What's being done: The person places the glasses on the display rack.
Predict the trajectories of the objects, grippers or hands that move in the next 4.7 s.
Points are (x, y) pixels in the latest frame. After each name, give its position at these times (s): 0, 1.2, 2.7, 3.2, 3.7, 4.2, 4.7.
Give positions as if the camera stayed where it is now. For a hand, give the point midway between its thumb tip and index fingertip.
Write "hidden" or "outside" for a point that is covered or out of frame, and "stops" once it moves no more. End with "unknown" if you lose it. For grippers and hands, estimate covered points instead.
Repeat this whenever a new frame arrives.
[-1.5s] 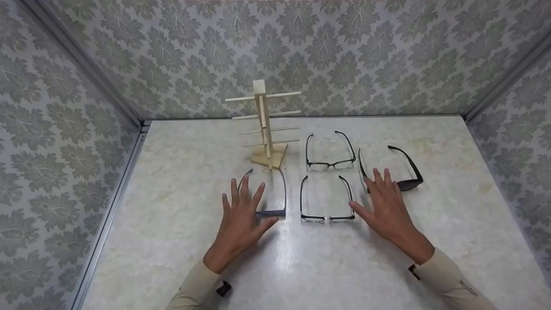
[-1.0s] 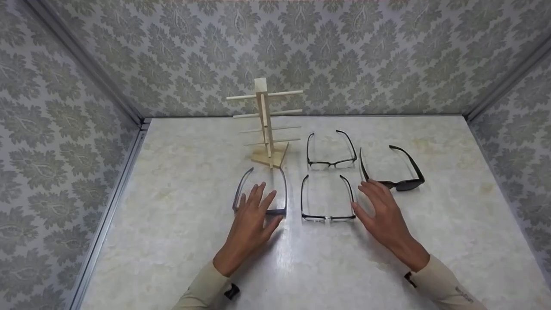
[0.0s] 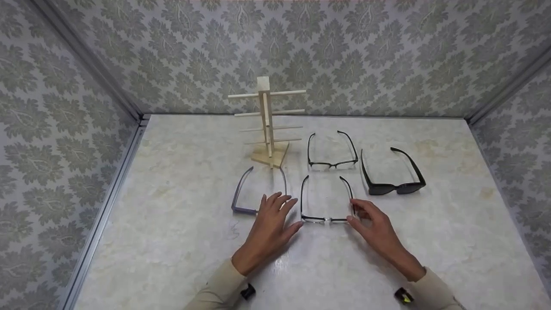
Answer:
black half-rim eyeglasses: (328, 220) (328, 219) (325, 206) (319, 202) (309, 198) (299, 196) (288, 195)
left hand: (294, 209) (302, 215) (300, 202) (293, 196) (282, 194) (271, 192) (260, 190)
right hand: (343, 207) (343, 210) (342, 195) (336, 191) (326, 186) (316, 183) (305, 181)

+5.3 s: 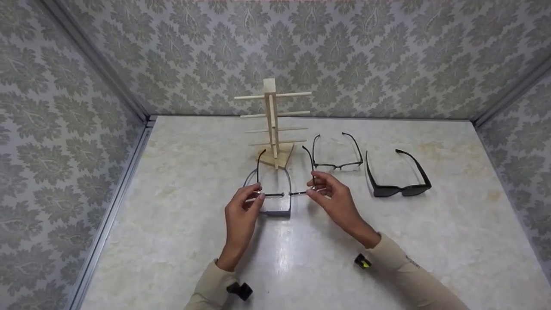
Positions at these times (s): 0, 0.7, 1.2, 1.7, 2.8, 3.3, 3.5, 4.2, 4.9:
black half-rim eyeglasses: (286, 194) (282, 187) (282, 179) (281, 174) (275, 165) stops
left hand: (259, 187) (254, 181) (253, 173) (252, 166) (249, 155) (248, 157) (248, 157) (240, 164) (236, 182)
right hand: (303, 180) (301, 173) (301, 163) (301, 159) (294, 152) (292, 154) (292, 153) (299, 161) (296, 183)

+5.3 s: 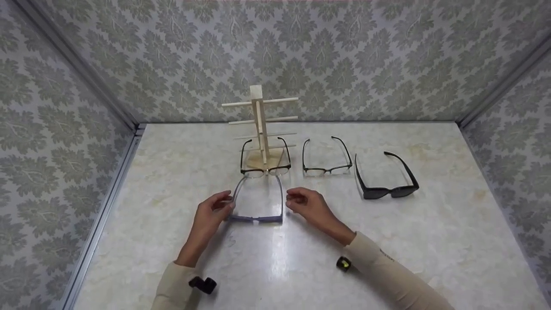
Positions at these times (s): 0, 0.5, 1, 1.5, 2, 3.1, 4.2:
blue-framed sunglasses: (256, 220) (257, 219) (262, 229) (271, 235) (277, 233) (274, 215) (271, 197)
left hand: (229, 195) (230, 203) (235, 212) (242, 221) (248, 219) (241, 202) (238, 184)
right hand: (282, 196) (278, 204) (281, 209) (290, 214) (299, 212) (296, 198) (292, 181)

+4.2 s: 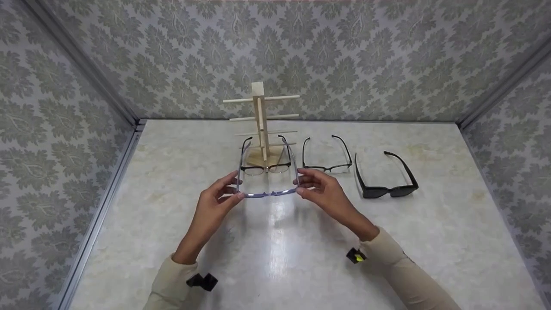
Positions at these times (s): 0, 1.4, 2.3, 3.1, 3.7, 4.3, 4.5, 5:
blue-framed sunglasses: (270, 194) (265, 169) (263, 155) stops
left hand: (238, 181) (234, 156) (232, 145) (235, 144) (225, 150) (235, 170) (241, 175) (262, 183)
right hand: (292, 178) (287, 154) (285, 142) (285, 142) (299, 147) (315, 159) (322, 163) (346, 169)

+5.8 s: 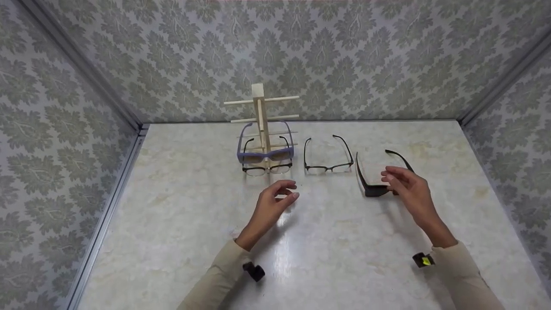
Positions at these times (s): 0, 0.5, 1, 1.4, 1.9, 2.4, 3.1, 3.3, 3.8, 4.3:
left hand: (292, 187) (310, 190) (324, 193) (329, 192) (340, 188) (353, 181) (363, 180) stops
right hand: (380, 170) (405, 165) (414, 167) (412, 171) (410, 175) (410, 175) (408, 177) (409, 177) stops

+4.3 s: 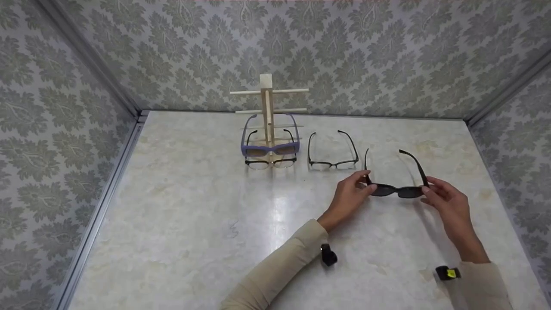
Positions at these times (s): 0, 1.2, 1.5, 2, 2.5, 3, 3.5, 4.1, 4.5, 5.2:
black sunglasses: (397, 190) (392, 187) (387, 186) (373, 184) (366, 182) (360, 182) (351, 181) (343, 180) (337, 179) (327, 180)
left hand: (368, 176) (362, 171) (357, 170) (342, 168) (335, 166) (330, 165) (319, 165) (310, 164) (305, 163) (293, 164)
right hand: (417, 181) (415, 180) (410, 178) (397, 175) (389, 174) (385, 173) (375, 172) (368, 171) (364, 171) (355, 171)

